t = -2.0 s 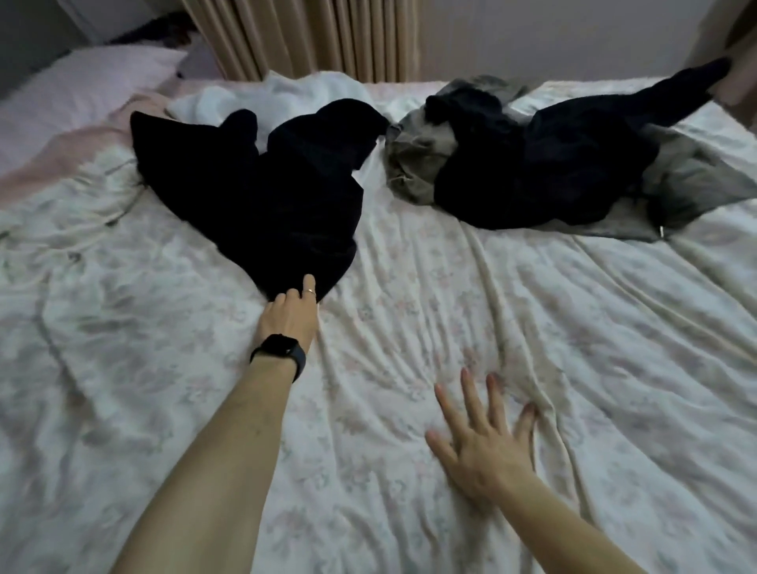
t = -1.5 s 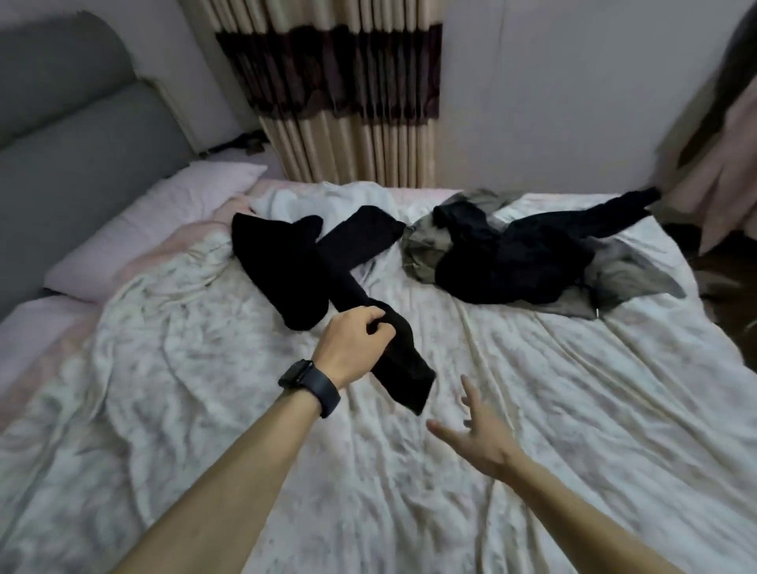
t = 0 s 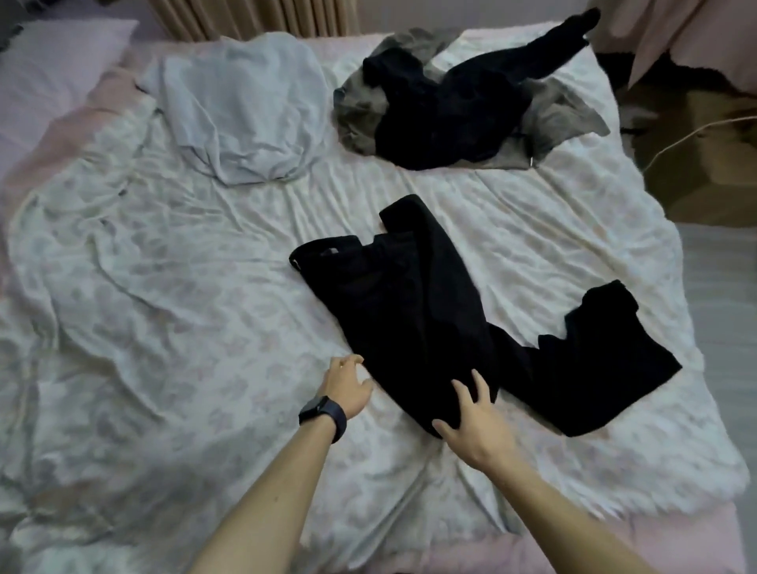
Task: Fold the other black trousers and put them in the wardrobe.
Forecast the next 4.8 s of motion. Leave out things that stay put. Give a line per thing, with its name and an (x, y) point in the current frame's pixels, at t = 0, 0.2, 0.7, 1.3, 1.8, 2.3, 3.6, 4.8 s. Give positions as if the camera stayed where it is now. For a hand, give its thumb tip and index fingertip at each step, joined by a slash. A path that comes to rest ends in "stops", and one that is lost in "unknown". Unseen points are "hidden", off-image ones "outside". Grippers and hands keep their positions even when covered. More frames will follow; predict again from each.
black trousers: (438, 331) (438, 331) (423, 339) (467, 343) (532, 402) (487, 454) (563, 152) hidden
left hand: (371, 376)/(363, 358) (351, 324)/(320, 306) (348, 278)/(343, 263) (465, 288)/(427, 289) (526, 454)/(511, 424) (360, 533)/(366, 483) outside unknown
right hand: (434, 418)/(456, 379) (424, 378)/(449, 346) (406, 296)/(421, 278) (491, 356)/(481, 345) (561, 525)/(550, 514) (494, 433)/(505, 349) unknown

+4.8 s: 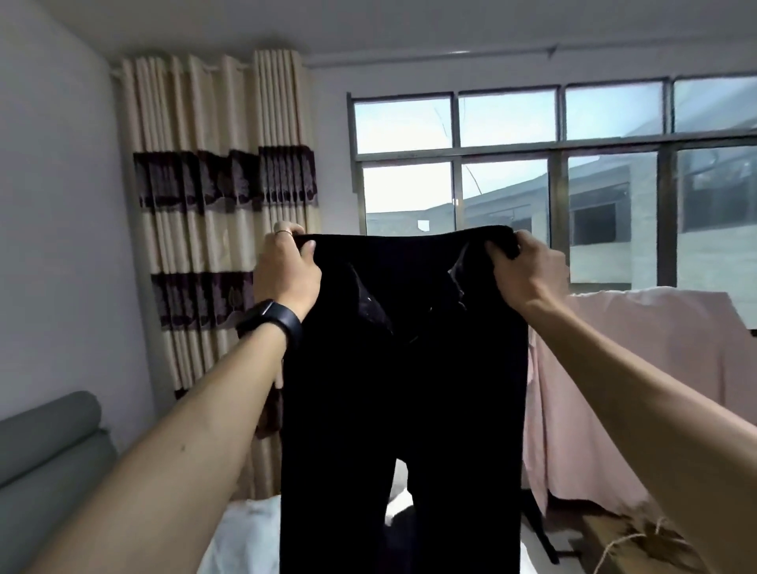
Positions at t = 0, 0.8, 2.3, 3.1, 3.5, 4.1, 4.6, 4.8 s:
black trousers: (405, 420) (432, 559) outside outside outside outside outside outside
left hand: (308, 240)/(303, 234) (254, 237)/(236, 223) outside outside outside outside outside outside
right hand: (490, 236)/(502, 245) (525, 222)/(537, 231) outside outside outside outside outside outside

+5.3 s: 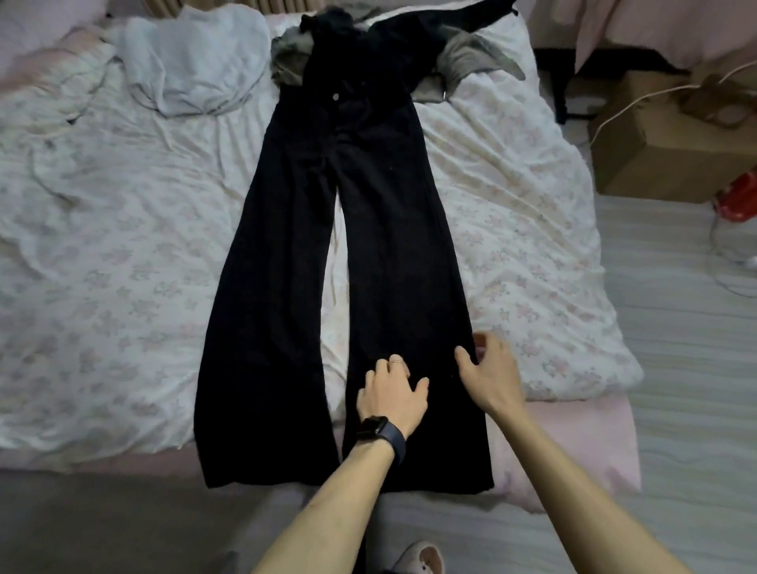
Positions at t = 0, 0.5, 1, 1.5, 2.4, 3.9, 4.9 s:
black trousers: (364, 272) (363, 261) (310, 270) (320, 263) (306, 265) (332, 234) (314, 238)
left hand: (427, 374)/(408, 376) (471, 412)/(454, 400) (331, 427)/(339, 427) (206, 457)/(210, 453) (204, 398)/(205, 391) (266, 146)/(256, 151) (293, 126)/(284, 106)
right hand: (458, 346)/(470, 337) (453, 322)/(459, 322) (372, 306)/(380, 287) (217, 339)/(242, 317) (233, 319)/(257, 315) (307, 118)/(325, 119) (333, 152)/(334, 175)

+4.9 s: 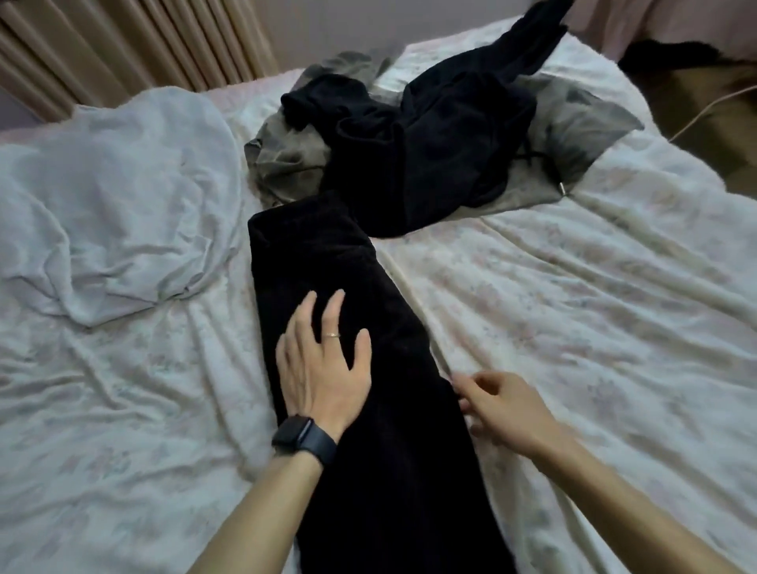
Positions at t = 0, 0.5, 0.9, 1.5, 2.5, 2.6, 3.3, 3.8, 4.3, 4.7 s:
black trousers: (384, 432) (394, 438) (398, 432) (398, 432) outside outside outside outside outside outside
left hand: (360, 330)/(332, 291) (378, 363)/(356, 330) (426, 541)/(415, 479) outside unknown
right hand: (455, 370)/(458, 401) (474, 363)/(458, 378) (457, 485)/(480, 423) outside unknown

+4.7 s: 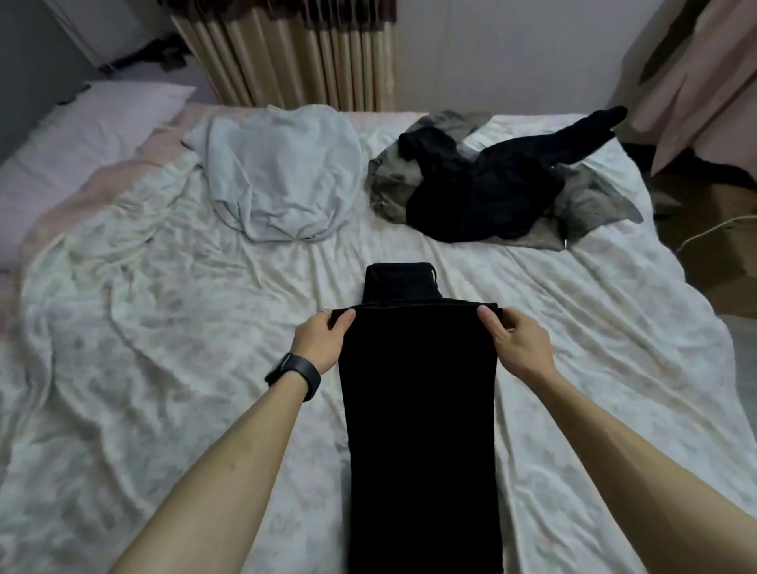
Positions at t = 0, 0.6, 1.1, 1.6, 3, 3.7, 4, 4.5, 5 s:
black trousers: (420, 420) (414, 351) (415, 371) (415, 371) outside (437, 514) (432, 476) (427, 469) (427, 469)
left hand: (350, 309)/(347, 325) (353, 250)/(345, 263) (387, 303)/(382, 278) (372, 438)/(357, 404) outside (367, 467)/(359, 463) (366, 398)/(359, 399) (419, 428)/(413, 390) (414, 440)/(406, 402)
right hand: (483, 311)/(488, 333) (448, 249)/(458, 266) (435, 296)/(444, 274) (468, 440)/(489, 420) outside (489, 481)/(494, 479) (469, 406)/(473, 417) (444, 413)/(456, 385) (434, 426)/(448, 396)

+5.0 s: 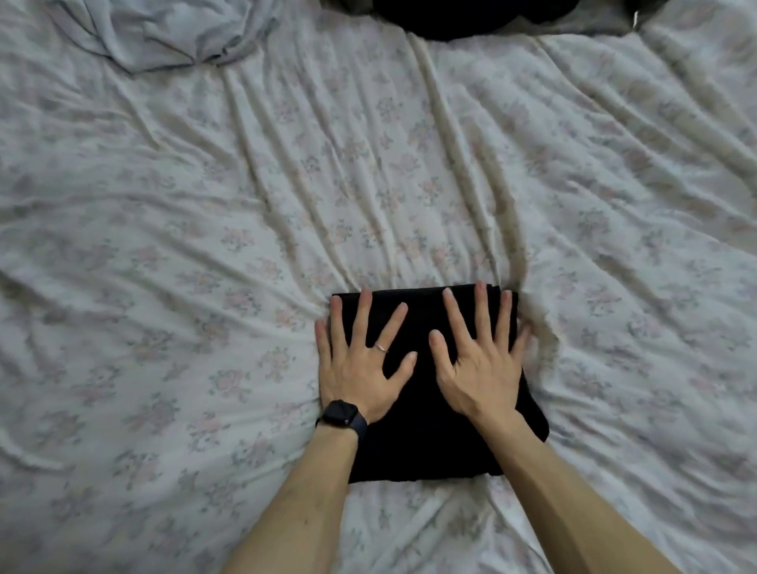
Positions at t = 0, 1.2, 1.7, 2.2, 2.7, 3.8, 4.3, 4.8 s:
black trousers: (423, 388) (466, 384) (448, 369) (447, 369) (465, 386) hidden hidden hidden
left hand: (410, 354)/(396, 306) (403, 357)/(371, 342) (392, 354)/(382, 315) (368, 377)/(377, 313) (377, 419)/(381, 340) unknown
right hand: (437, 334)/(455, 292) (570, 333)/(588, 327) (482, 359)/(505, 311) (505, 374)/(532, 306) (550, 394)/(571, 303) unknown

